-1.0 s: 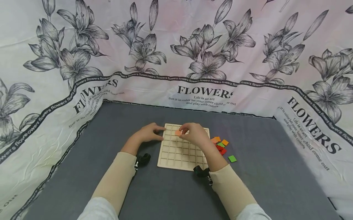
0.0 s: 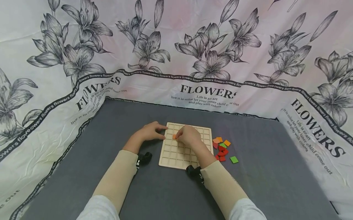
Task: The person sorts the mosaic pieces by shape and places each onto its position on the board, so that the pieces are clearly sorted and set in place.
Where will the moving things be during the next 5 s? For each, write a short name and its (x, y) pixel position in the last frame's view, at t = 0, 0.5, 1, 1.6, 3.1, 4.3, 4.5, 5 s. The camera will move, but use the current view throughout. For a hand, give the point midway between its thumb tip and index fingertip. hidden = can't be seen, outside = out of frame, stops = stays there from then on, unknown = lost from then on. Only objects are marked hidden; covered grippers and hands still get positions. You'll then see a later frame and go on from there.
orange square tile: (227, 143) (227, 143) (227, 143) hidden (227, 142) (207, 125) (202, 126) (190, 131)
right hand: (179, 139) (179, 137) (185, 133) (213, 126) (230, 142) (211, 127) (205, 128) (193, 131)

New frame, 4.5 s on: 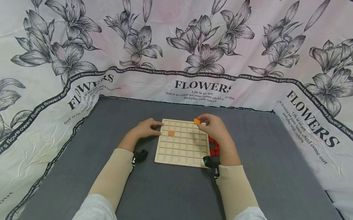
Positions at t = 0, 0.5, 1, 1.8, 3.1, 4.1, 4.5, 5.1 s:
orange square tile: (197, 122) (186, 127) (178, 133) stops
orange square tile: (215, 134) (215, 134) (215, 134) (215, 134) (215, 134) (218, 129) (219, 122) (200, 121)
right hand: (200, 123) (189, 127) (181, 134) (181, 133) (216, 127) (222, 130) (224, 122) (203, 122)

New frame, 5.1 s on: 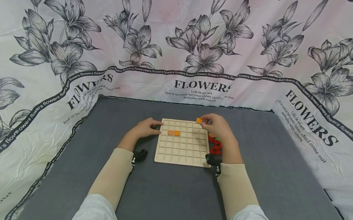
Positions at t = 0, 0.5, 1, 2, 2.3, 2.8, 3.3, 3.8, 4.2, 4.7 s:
orange square tile: (199, 120) (185, 130) (184, 134) stops
peach square tile: (211, 135) (211, 135) (211, 135) (211, 135) (211, 135) (211, 135) (212, 136) (214, 132) (215, 124) (198, 126)
right hand: (203, 122) (189, 130) (187, 134) (209, 123) (216, 130) (215, 133) (215, 135) (218, 133) (220, 125) (203, 127)

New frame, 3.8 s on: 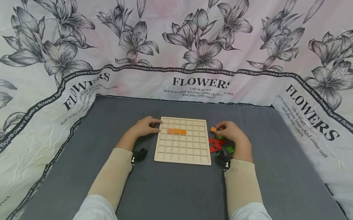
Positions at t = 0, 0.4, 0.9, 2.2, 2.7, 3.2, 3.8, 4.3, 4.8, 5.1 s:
peach square tile: (213, 130) (215, 121) (198, 124) (190, 133) stops
green square tile: (220, 137) (220, 137) (220, 137) (220, 137) (220, 137) (220, 138) (221, 129) (216, 123) (202, 125) (197, 132)
right hand: (218, 131) (219, 122) (202, 125) (204, 124) (219, 128) (223, 137) (225, 129) (219, 123) (205, 126) (200, 131)

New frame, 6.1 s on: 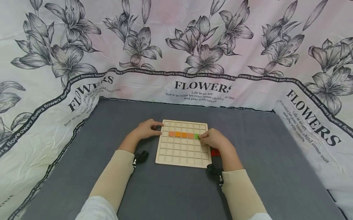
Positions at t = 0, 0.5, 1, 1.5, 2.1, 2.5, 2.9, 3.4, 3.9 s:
green square tile: hidden hidden (231, 154) (230, 148) (213, 135) (204, 135) stops
right hand: (201, 138) (220, 142) (234, 157) (234, 151) (217, 135) (208, 135) (207, 136) (207, 137) (215, 144)

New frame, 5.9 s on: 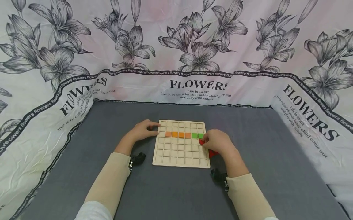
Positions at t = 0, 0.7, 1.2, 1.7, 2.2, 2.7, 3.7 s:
red quarter-circle tile: hidden hidden (216, 142) (215, 140) (215, 129) (198, 137) (195, 141)
right hand: (205, 144) (210, 135) (221, 140) (219, 143) (219, 131) (203, 138) (200, 141)

